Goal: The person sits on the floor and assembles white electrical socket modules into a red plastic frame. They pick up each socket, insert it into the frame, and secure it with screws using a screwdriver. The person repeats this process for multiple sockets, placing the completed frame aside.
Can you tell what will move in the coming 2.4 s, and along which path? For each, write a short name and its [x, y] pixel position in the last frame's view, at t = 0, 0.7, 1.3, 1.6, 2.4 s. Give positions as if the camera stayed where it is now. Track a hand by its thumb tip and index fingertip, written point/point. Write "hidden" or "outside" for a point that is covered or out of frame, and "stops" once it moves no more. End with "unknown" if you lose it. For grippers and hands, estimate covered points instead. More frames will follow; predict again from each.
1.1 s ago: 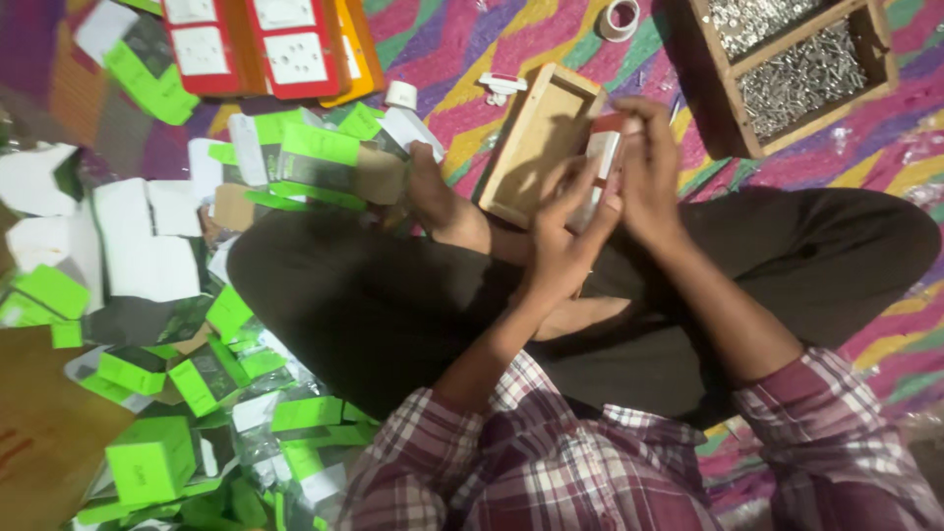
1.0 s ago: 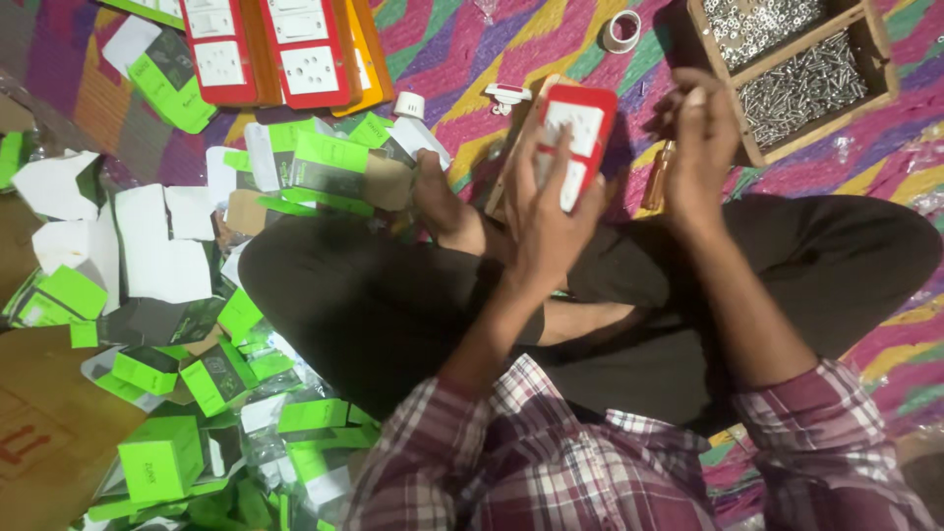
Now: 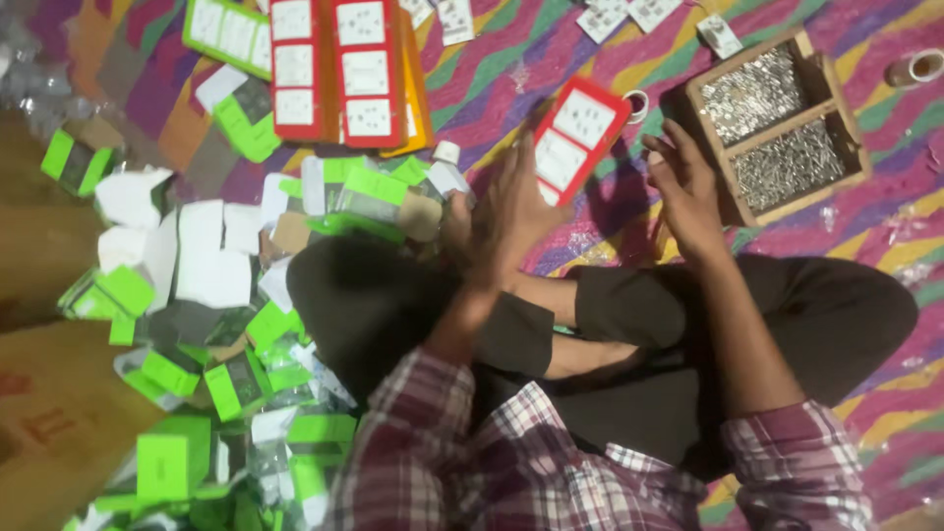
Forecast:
red socket frame with wooden back box: [566, 148] [299, 56] stops
left hand: [574, 201]/[528, 122] [340, 104]/[251, 53] [527, 178]/[519, 148] [577, 224]/[571, 195] [609, 282]/[581, 261]
right hand: [653, 159]/[665, 125] [604, 188]/[608, 159] [590, 220]/[587, 195] [593, 218]/[593, 195] [567, 232]/[606, 239]

